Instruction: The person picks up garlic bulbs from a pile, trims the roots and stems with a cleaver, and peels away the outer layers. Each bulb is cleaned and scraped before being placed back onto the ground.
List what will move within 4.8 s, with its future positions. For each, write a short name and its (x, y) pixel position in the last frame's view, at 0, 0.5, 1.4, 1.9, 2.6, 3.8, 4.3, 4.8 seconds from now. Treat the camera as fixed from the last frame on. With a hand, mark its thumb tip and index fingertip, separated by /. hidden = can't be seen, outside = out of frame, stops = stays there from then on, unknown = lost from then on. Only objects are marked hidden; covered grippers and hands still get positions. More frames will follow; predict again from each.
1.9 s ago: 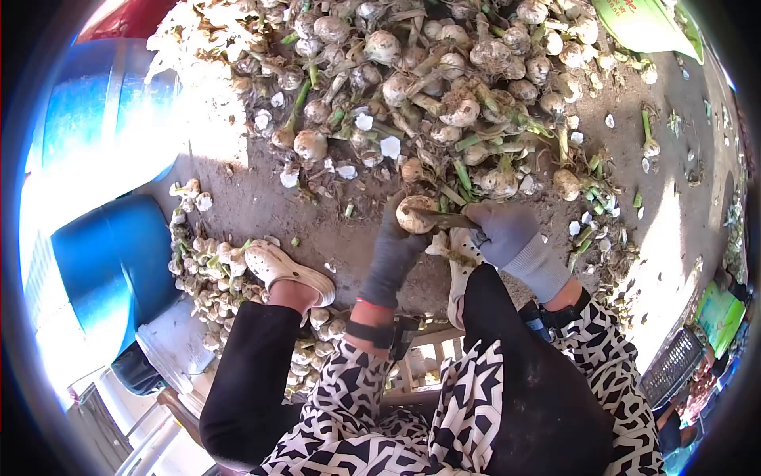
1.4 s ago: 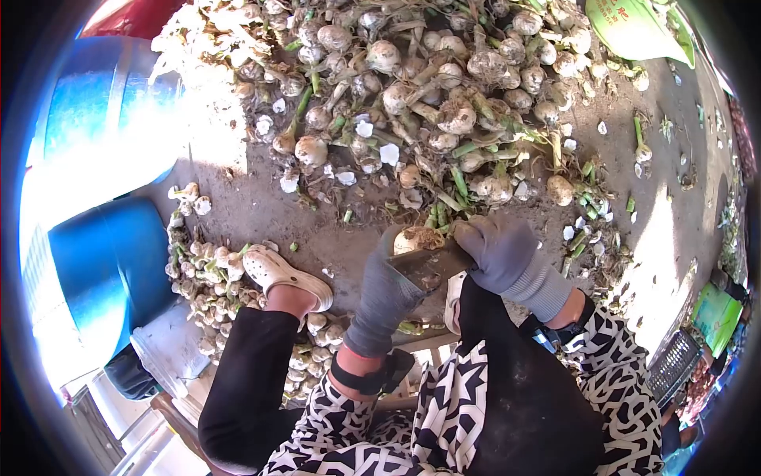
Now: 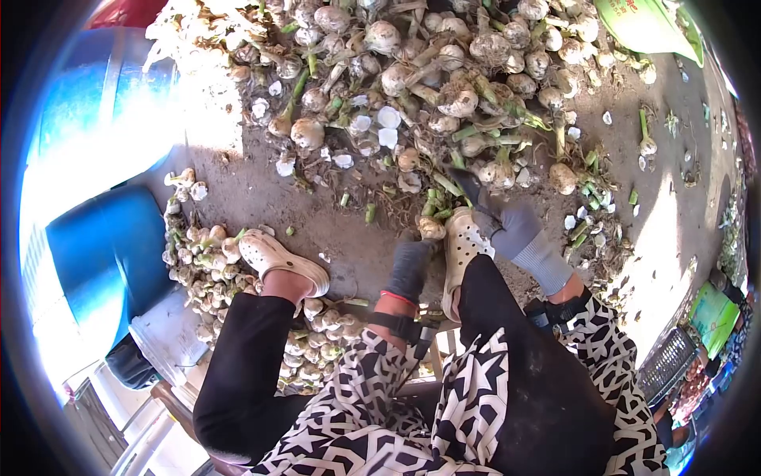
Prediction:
cleaver: (471, 190) (428, 243) (470, 187) (481, 169) (420, 214) (470, 193) (481, 187) (507, 231)
garlic bulb: (430, 227) (408, 220) (400, 258) hidden hidden hidden hidden hidden
small brownish garlic bulb: (408, 159) (408, 159) (408, 159) (408, 159) (416, 194) (416, 263) hidden hidden
garlic bulb with green stem: (499, 175) (499, 175) (499, 175) (499, 175) (499, 175) (499, 175) (489, 172) (461, 207)
left hand: (435, 240)/(430, 225) (441, 261)/(415, 211) (418, 271)/(417, 230) (303, 222)/(292, 214) (432, 227)/(417, 184) (429, 274)/(435, 244) (331, 248)/(292, 200) (468, 273)/(458, 179)
right hand: (478, 217)/(479, 207) (473, 239)/(468, 219) (458, 239)/(451, 233) (480, 210)/(481, 207) (459, 218)/(461, 201) (466, 228)/(462, 216) (496, 199)/(489, 189) (510, 244)/(504, 200)

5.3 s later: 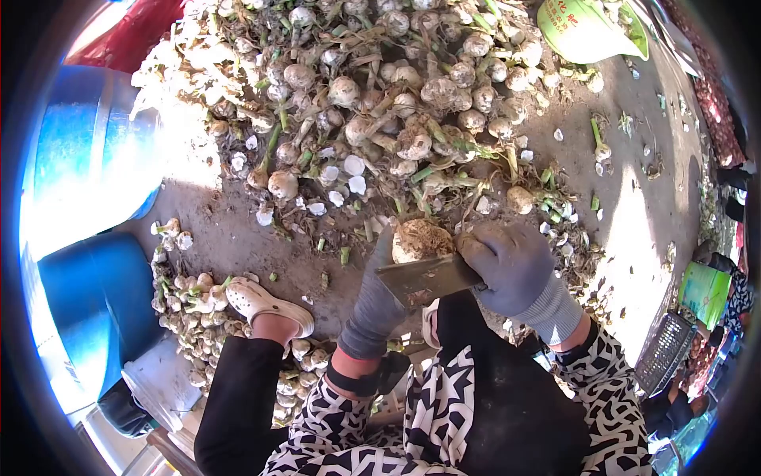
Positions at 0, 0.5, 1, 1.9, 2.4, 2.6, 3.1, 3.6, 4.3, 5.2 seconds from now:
cleaver: (428, 280) (482, 232) (487, 207) (474, 223) (429, 276) (475, 220) (482, 211) (488, 235) (498, 191) (477, 203)
garlic bulb with green stem: (421, 243) (440, 311) (399, 274) hidden hidden hidden hidden hidden hidden hidden
garlic bulb: (434, 183) (434, 183) (429, 202) (421, 237) (416, 251) (446, 315) (412, 264) (370, 327) hidden hidden
garlic bulb: (520, 200) (520, 200) (520, 200) (520, 200) (520, 200) (520, 200) (520, 200) (520, 200) (438, 232) (440, 273)
left hand: (441, 291)/(408, 219) (434, 319)/(435, 269) (405, 288)/(402, 245) (438, 258)/(412, 211) (441, 282)/(413, 237) (463, 322)/(435, 260) (424, 293)/(401, 239) (316, 361)/(366, 273) (459, 261)/(435, 203) (450, 316)/(428, 239)
right hand: (474, 276)/(466, 242) (476, 243)/(480, 231) (460, 248)/(454, 249) (462, 260)/(461, 259) (462, 266)/(455, 239) (473, 239)/(474, 232) (454, 254)/(450, 252) (494, 252)/(495, 249) (469, 232)/(461, 224) (466, 238)/(463, 236)

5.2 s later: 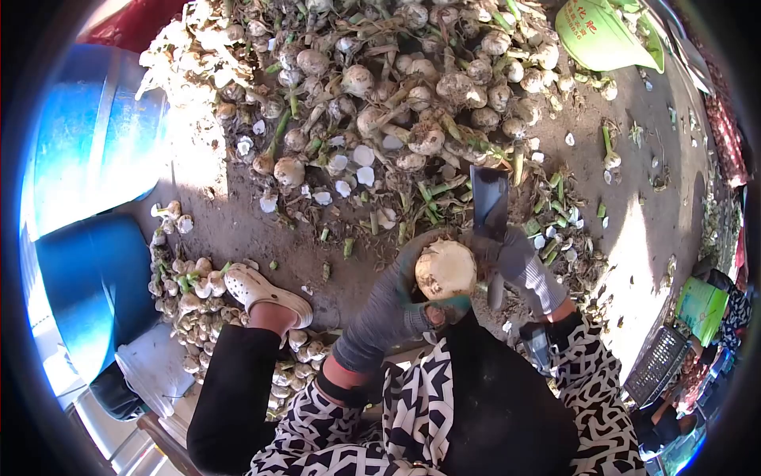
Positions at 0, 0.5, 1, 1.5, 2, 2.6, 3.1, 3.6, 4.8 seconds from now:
cleaver: (489, 202) (462, 233) (494, 167) (435, 256) (481, 197) (469, 211) (431, 249) (399, 277) (413, 183)
garlic bulb: (445, 270) (390, 300) hidden hidden hidden hidden hidden hidden hidden
large garlic bulb: (426, 138) (426, 138) (413, 176) (386, 225) (363, 268) (363, 268) (370, 263) (386, 260) (204, 288)
garlic bulb with green stem: hidden hidden (427, 144) (420, 228) (446, 280) (276, 292) hidden hidden hidden
left hand: (461, 316)/(439, 236) (370, 334)/(380, 274) (372, 242)/(382, 224) (438, 266)/(412, 202) (470, 317)/(451, 246) (290, 309)/(281, 287) (390, 272)/(363, 253) (411, 287)/(383, 247) (222, 293)/(210, 282)
right hand: (475, 236)/(472, 234) (476, 249)/(472, 242) (469, 205)/(466, 195) (477, 253)/(466, 225) (476, 230)/(478, 227) (472, 237)/(470, 228) (433, 254)/(434, 246) (434, 268)/(428, 255) (424, 193)/(424, 186)

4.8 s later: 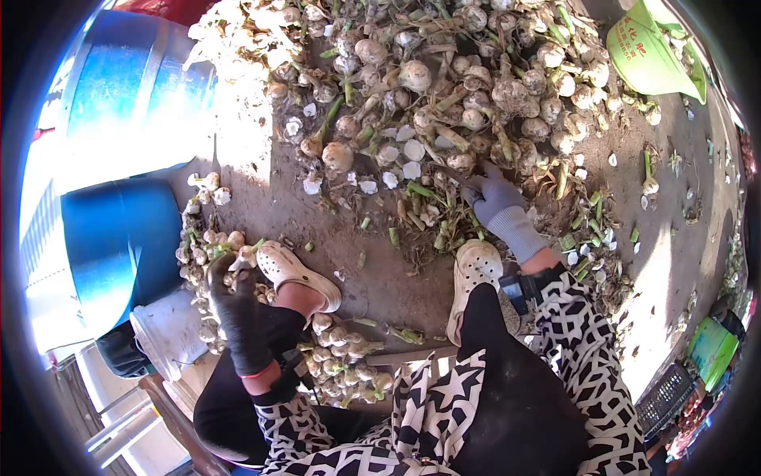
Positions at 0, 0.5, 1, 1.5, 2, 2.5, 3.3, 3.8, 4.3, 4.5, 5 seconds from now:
cleaver: (461, 183) (491, 236) (469, 263) (522, 211) (471, 217) (444, 246) (517, 230) (531, 224) (501, 179) (488, 186) (457, 260)
garlic bulb: (461, 161) (452, 211) (457, 235) (464, 253) (231, 265) hidden hidden hidden hidden hidden hidden
garlic bulb with green stem: hidden hidden hidden hidden hidden (434, 211) (502, 321) (451, 264) (242, 264) hidden hidden
garlic bulb: hidden hidden (506, 153) (506, 153) (506, 153) (506, 153) (506, 153) (506, 153) (514, 147) (514, 171) (446, 231)
left hand: (257, 267)/(245, 255) (453, 235)/(451, 192) (481, 278)/(455, 217) (479, 287)/(462, 215) (257, 274)/(245, 261) (447, 245)/(441, 211) (502, 348)/(497, 274) (458, 273)/(456, 243) (264, 267)/(257, 260) (418, 244)/(395, 193) (469, 268)/(448, 209)
right hand: (472, 195)/(472, 187) (481, 264)/(479, 249) (503, 260)/(498, 226) (497, 252)/(491, 249) (483, 230)/(480, 221) (454, 245)/(447, 235) (511, 237)/(510, 228) (509, 245)/(506, 239) (509, 181)/(506, 173) (491, 209)/(491, 202) (490, 255)/(483, 234)

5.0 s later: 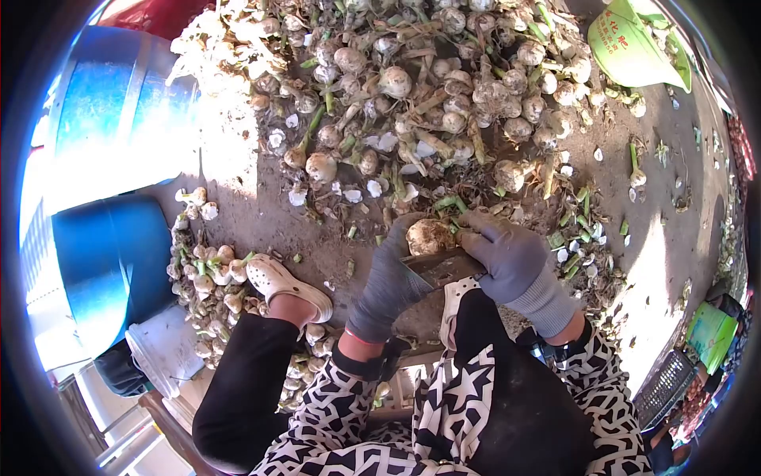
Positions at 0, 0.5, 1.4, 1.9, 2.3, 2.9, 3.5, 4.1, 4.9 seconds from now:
cleaver: (442, 267) (483, 219) (513, 193) (518, 208) (450, 258) (489, 216) (487, 208) (418, 204) (472, 186)
garlic bulb: (429, 238) (467, 289) hidden hidden hidden hidden hidden hidden hidden
garlic bulb: (511, 175) (511, 175) (511, 172) (455, 224) (439, 229) (436, 259) hidden hidden hidden
large garlic bulb: (321, 167) (321, 167) (321, 167) (321, 167) (321, 167) (321, 167) (321, 167) (375, 225) (413, 208)
left hand: (455, 274)/(431, 216) (471, 316)/(461, 252) (239, 281)/(224, 268) (462, 262)/(445, 194) (453, 282)/(431, 213) (448, 292)/(424, 232) (254, 244)/(234, 231) (382, 246)/(378, 206) (426, 259)/(406, 187)
right hand: (475, 260)/(467, 239) (485, 234)/(483, 223) (516, 195)/(513, 187) (481, 246)/(473, 234) (483, 264)/(474, 230) (474, 250)/(471, 255) (481, 232)/(480, 233) (423, 211)/(424, 201) (457, 224)/(457, 213)

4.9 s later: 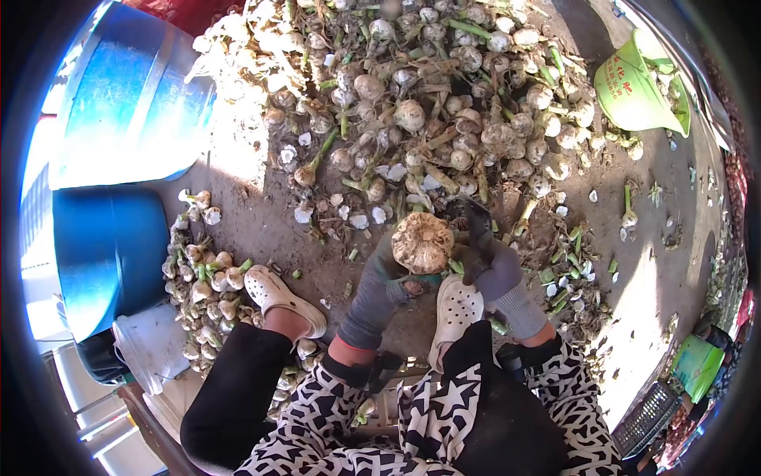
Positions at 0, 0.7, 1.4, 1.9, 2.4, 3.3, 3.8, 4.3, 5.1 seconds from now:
cleaver: (476, 224) (445, 290) (514, 246) (484, 275) (436, 234) (440, 286) (436, 291) (498, 242) (408, 250)
large garlic bulb: (422, 242) (439, 266) (287, 268) hidden hidden hidden hidden hidden hidden
garlic bulb with long green stem: (304, 175) (304, 175) (304, 175) (305, 169) (367, 277) (426, 258) (423, 276) (212, 266) hidden
small garlic bulb: (376, 189) (376, 189) (376, 189) (376, 189) (376, 189) (376, 189) (376, 189) (376, 189) (390, 239)
left hand: (432, 289)/(416, 221) (470, 314)/(428, 247) (313, 289)/(276, 254) (314, 181)/(303, 158) (384, 286)/(384, 251) (430, 303)/(428, 245) (442, 315)/(430, 258) (245, 280)/(212, 257) (371, 255)/(375, 221)
right hand: (459, 258)/(459, 248) (475, 289)/(476, 275) (512, 269)/(513, 258) (485, 270)/(487, 265) (441, 250)/(443, 240) (469, 290)/(465, 261) (457, 290)/(455, 268) (495, 259)/(497, 251) (429, 263)/(424, 242)

